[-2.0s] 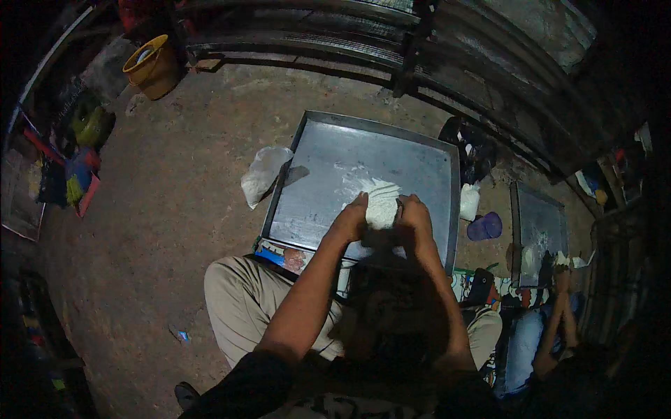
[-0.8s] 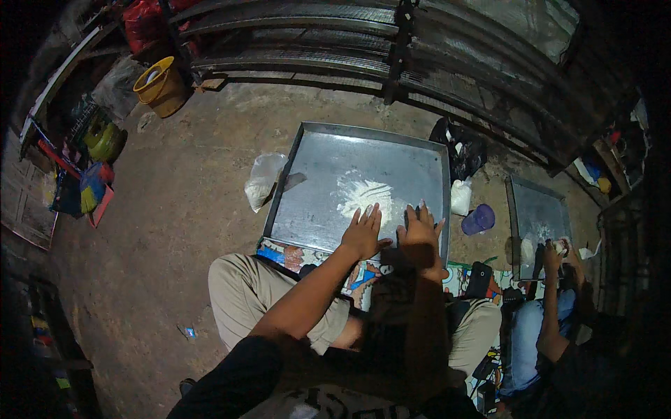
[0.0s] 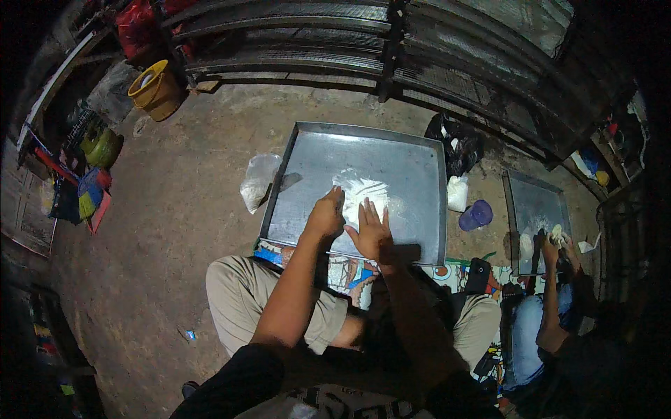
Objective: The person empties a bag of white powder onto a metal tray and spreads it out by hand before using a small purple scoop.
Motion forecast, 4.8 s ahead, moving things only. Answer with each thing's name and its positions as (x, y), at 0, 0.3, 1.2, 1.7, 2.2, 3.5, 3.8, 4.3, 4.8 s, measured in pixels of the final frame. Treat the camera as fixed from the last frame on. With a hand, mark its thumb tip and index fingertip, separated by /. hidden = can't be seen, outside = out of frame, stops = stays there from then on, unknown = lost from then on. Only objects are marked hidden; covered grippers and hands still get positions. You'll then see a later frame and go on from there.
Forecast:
right hand: (347, 227)/(362, 204) (351, 228)/(362, 203) (395, 218)/(401, 194) (404, 217)/(412, 192) (378, 219)/(375, 204) (358, 221)/(360, 212) (369, 215)/(369, 202) (359, 220)/(359, 212) (374, 211)/(375, 191)

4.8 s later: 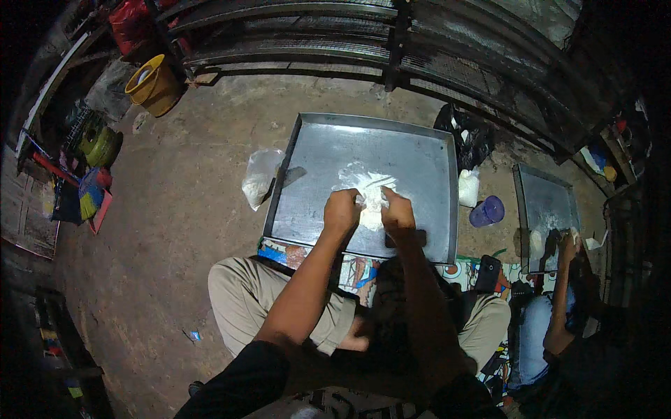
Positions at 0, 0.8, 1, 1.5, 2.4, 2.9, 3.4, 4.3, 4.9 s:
left hand: (361, 206)/(359, 198) (355, 207)/(359, 200) (356, 211)/(356, 200) (365, 213)/(368, 203) (341, 210)/(345, 205) (357, 211)/(354, 200) (364, 211)/(369, 207) (363, 193)/(360, 189) (363, 204)/(367, 200)
right hand: (383, 206)/(384, 186) (369, 213)/(367, 205) (360, 217)/(361, 211) (409, 199)/(417, 189) (355, 216)/(355, 207) (385, 191)/(387, 186) (384, 190)/(388, 186) (372, 202)/(375, 188) (369, 208)/(372, 193)

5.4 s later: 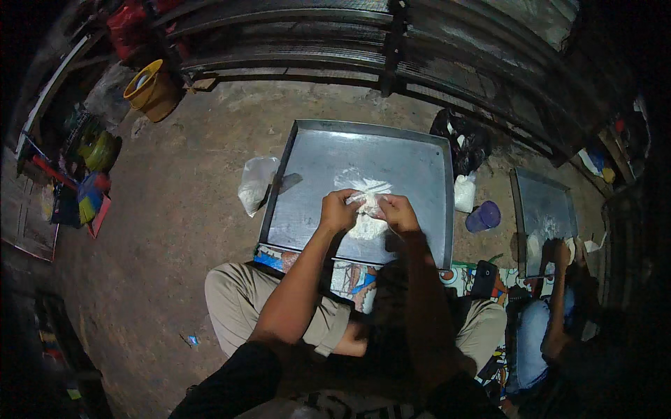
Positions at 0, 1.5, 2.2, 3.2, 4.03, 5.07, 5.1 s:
small lump of white dough: (367, 202) (364, 198) (358, 200) (360, 214) (369, 201) (365, 197) (363, 198)
left hand: (361, 203)/(359, 196) (357, 201)/(359, 191) (354, 203)/(355, 191) (354, 217)/(361, 205) (363, 209)/(366, 193) (362, 201)/(367, 188) (360, 201)/(366, 189)
right hand: (371, 201)/(368, 201) (370, 199)/(364, 193) (371, 195)/(366, 200) (363, 221)/(365, 213) (373, 196)/(376, 192) stops

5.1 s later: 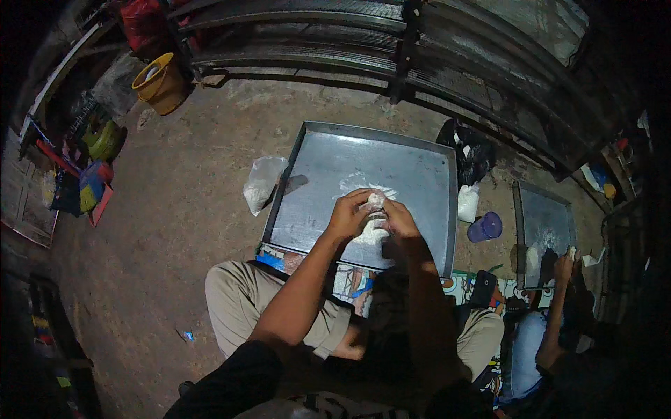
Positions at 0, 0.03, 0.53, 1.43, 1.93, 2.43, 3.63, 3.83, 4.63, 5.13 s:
pile of white flour: (370, 229) (370, 229) (370, 229) (370, 229) (366, 222) (367, 216) (379, 204) (393, 213) (388, 221) (400, 223)
small lump of white dough: (375, 201) (373, 202) (386, 208) (377, 206) (342, 192) (327, 192) (332, 189) stops
left hand: (372, 205)/(378, 192) (370, 205)/(377, 193) (382, 211)/(389, 191) (377, 200)/(383, 193) (342, 191)/(347, 185) (325, 196)/(321, 189) (369, 216)/(363, 196) (381, 222)/(373, 200) (371, 224)/(363, 207) (383, 220)/(388, 223)
right hand: (381, 197)/(370, 201) (380, 198)/(369, 202) (385, 202)/(380, 207) (379, 205)/(369, 205) (373, 204)/(367, 204) (370, 213)/(378, 195) (376, 227)/(376, 223) (413, 229)/(412, 217) (430, 219)/(428, 210) (429, 222)/(428, 213)

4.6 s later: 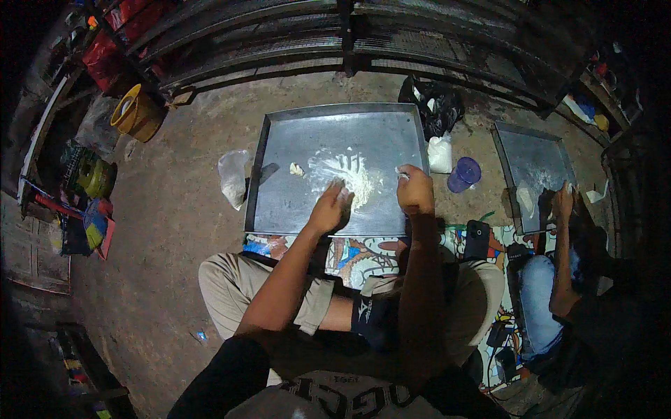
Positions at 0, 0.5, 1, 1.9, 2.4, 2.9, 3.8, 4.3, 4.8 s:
left hand: (346, 194)/(338, 180) (353, 187)/(363, 191) (372, 207)/(368, 212) (378, 213)/(353, 191) (383, 217)/(364, 191) (384, 224)/(367, 199) (385, 230)/(372, 213) (369, 198)/(345, 179) (350, 175)/(338, 162)
right hand: (402, 177)/(399, 169) (403, 181)/(400, 172) (399, 186)/(393, 176) (405, 184)/(403, 177) (410, 186)/(407, 180) (408, 187)/(406, 179) (407, 190)/(402, 183) (399, 187)/(395, 182) (399, 188)/(394, 181)

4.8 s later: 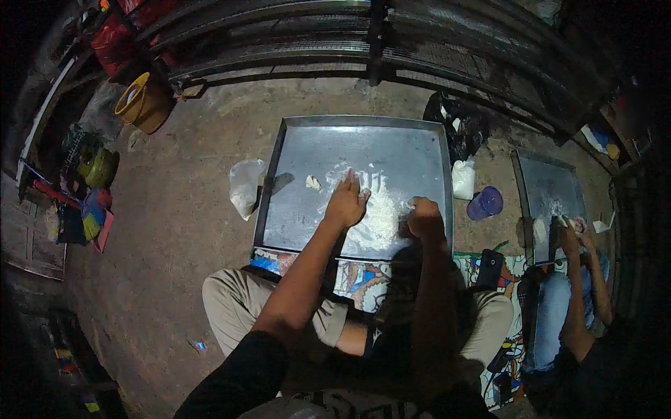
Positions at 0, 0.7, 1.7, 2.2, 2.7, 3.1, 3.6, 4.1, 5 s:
pile of white flour: (379, 215) (378, 217) (383, 217) (403, 215) (388, 213) (396, 214) (385, 207) (389, 211) (393, 216)
left hand: (368, 192)/(355, 176) (346, 225)/(348, 214) (368, 223)/(372, 219) (377, 216)/(390, 195) (368, 240)/(364, 227) (383, 216)/(392, 206) (405, 221)/(401, 201) (371, 212)/(376, 197) (372, 240)/(378, 221)
right hand: (416, 208)/(412, 200) (404, 207)/(398, 197) (393, 211)/(399, 209) (390, 233)/(407, 226) (415, 215)/(427, 214) (415, 211)/(421, 203) (414, 214)/(420, 204) (407, 210)/(410, 201) (412, 231)/(412, 226)

